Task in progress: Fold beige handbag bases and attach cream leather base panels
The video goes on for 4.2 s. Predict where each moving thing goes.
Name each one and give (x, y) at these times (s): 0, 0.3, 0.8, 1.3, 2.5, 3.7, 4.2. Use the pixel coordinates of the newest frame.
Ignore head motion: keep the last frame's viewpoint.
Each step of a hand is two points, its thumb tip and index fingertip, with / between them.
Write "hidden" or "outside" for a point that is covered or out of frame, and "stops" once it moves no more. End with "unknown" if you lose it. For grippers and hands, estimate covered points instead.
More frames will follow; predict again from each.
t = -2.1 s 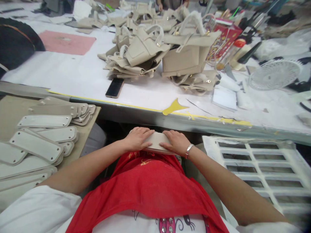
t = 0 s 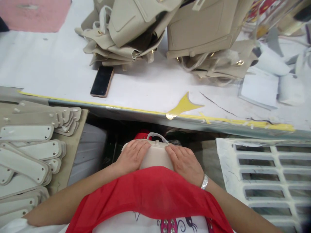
beige handbag with cream studded base: (156, 156) (156, 155) (158, 156) (154, 162) (155, 162) (157, 163) (164, 163)
left hand: (143, 153)/(149, 145) (145, 155)/(150, 145) (155, 155)/(155, 149) (157, 154)/(159, 154) (125, 158)/(130, 144) (160, 171)/(162, 149) (164, 188)/(176, 155)
right hand: (169, 159)/(165, 148) (163, 158)/(168, 151) (162, 156)/(167, 152) (160, 155)/(160, 154) (187, 171)/(184, 155) (163, 171)/(170, 153) (197, 171)/(181, 166)

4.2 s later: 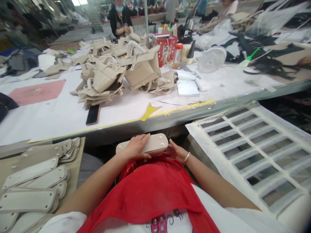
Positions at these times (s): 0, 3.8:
beige handbag with cream studded base: (146, 145) (156, 143)
left hand: (150, 158)/(149, 135) (150, 148)/(147, 126)
right hand: (168, 141)/(161, 146) (173, 134)/(154, 137)

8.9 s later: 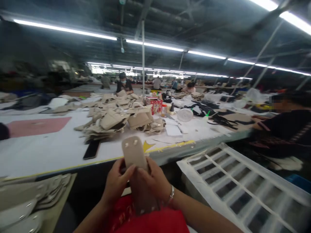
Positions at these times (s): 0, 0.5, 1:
beige handbag with cream studded base: (138, 170) (146, 172) (143, 173)
left hand: (131, 165)/(128, 161) (143, 166)/(138, 167) (146, 177)/(142, 176)
right hand: (138, 170)/(138, 159) (152, 161)/(152, 166) (154, 164)/(150, 172)

